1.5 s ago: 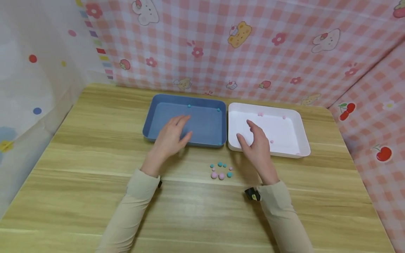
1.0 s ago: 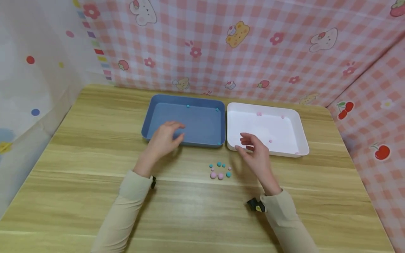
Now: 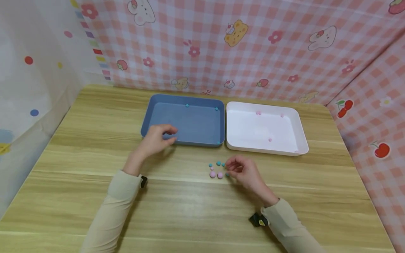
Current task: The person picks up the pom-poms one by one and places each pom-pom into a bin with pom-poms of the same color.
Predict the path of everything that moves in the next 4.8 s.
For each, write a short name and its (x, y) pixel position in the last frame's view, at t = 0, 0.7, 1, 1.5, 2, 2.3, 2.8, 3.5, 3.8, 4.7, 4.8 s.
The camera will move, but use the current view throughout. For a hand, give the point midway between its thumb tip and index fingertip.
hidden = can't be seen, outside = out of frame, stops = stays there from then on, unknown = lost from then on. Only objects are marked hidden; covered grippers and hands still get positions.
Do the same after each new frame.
large teal pom-pom: (228, 174) (228, 174) (228, 175) (228, 175) (228, 175) (228, 175) (228, 175) (224, 162) (221, 152) (209, 132) (207, 130)
right hand: (224, 167) (224, 172) (223, 174) (224, 174) (224, 174) (224, 174) (224, 173) (221, 160) (218, 151) (207, 132) (205, 130)

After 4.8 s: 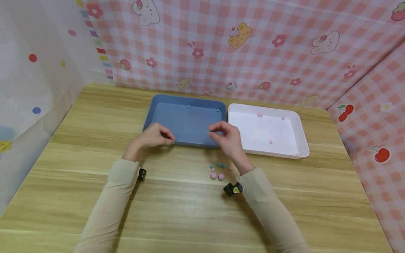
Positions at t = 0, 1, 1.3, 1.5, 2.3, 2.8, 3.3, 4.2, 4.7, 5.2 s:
large teal pom-pom: (209, 131) (199, 117) (198, 114) (197, 113) (196, 107) (187, 119) hidden hidden hidden hidden
right hand: (208, 131) (199, 115) (197, 112) (197, 111) (195, 106) (195, 105) (201, 106) (210, 124) (218, 142) (219, 156)

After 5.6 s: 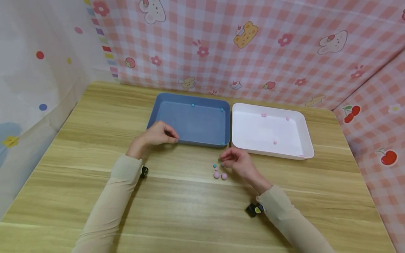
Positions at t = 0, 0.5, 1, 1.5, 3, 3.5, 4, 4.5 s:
medium teal pom-pom: (222, 164) (222, 164) (222, 163) (222, 159) (208, 123) (207, 117) (204, 114) (195, 127)
right hand: (220, 159) (219, 162) (219, 162) (219, 158) (206, 121) (205, 115) (202, 112) (203, 111)

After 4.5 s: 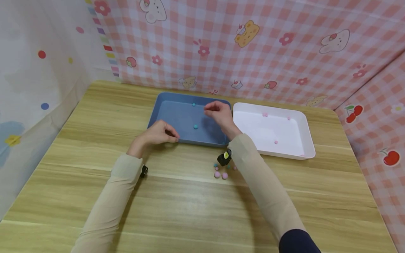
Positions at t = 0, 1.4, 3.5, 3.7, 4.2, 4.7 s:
small teal pom-pom: (228, 167) (228, 167) (224, 167) (222, 167) (219, 164) (219, 165)
right hand: (204, 110) (220, 142) (225, 164) (222, 165) (218, 163) (218, 163)

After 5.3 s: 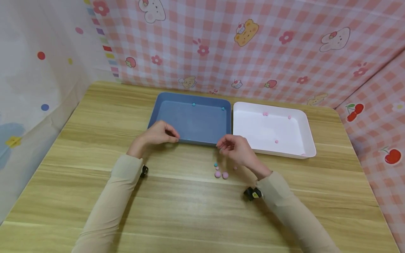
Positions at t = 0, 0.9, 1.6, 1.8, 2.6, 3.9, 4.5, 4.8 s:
small teal pom-pom: (219, 148) (209, 124) (205, 117) (204, 115) (200, 131) stops
right hand: (218, 148) (208, 124) (203, 115) (202, 114) (204, 113) (213, 138) (214, 155) (213, 158)

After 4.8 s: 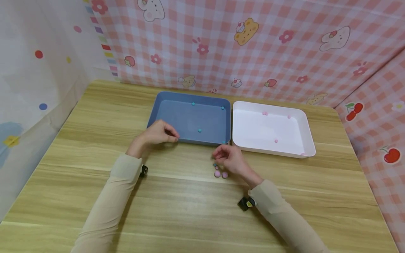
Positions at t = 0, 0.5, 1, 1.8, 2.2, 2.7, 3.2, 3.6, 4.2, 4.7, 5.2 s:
small teal pom-pom: (215, 164) (215, 164) (215, 164) (214, 141) (212, 132) (211, 125) (212, 120) (212, 117) (206, 129) hidden hidden
right hand: (213, 157) (212, 160) (212, 159) (212, 138) (211, 130) (210, 123) (210, 118) (210, 116) (209, 115) (214, 119) (224, 128)

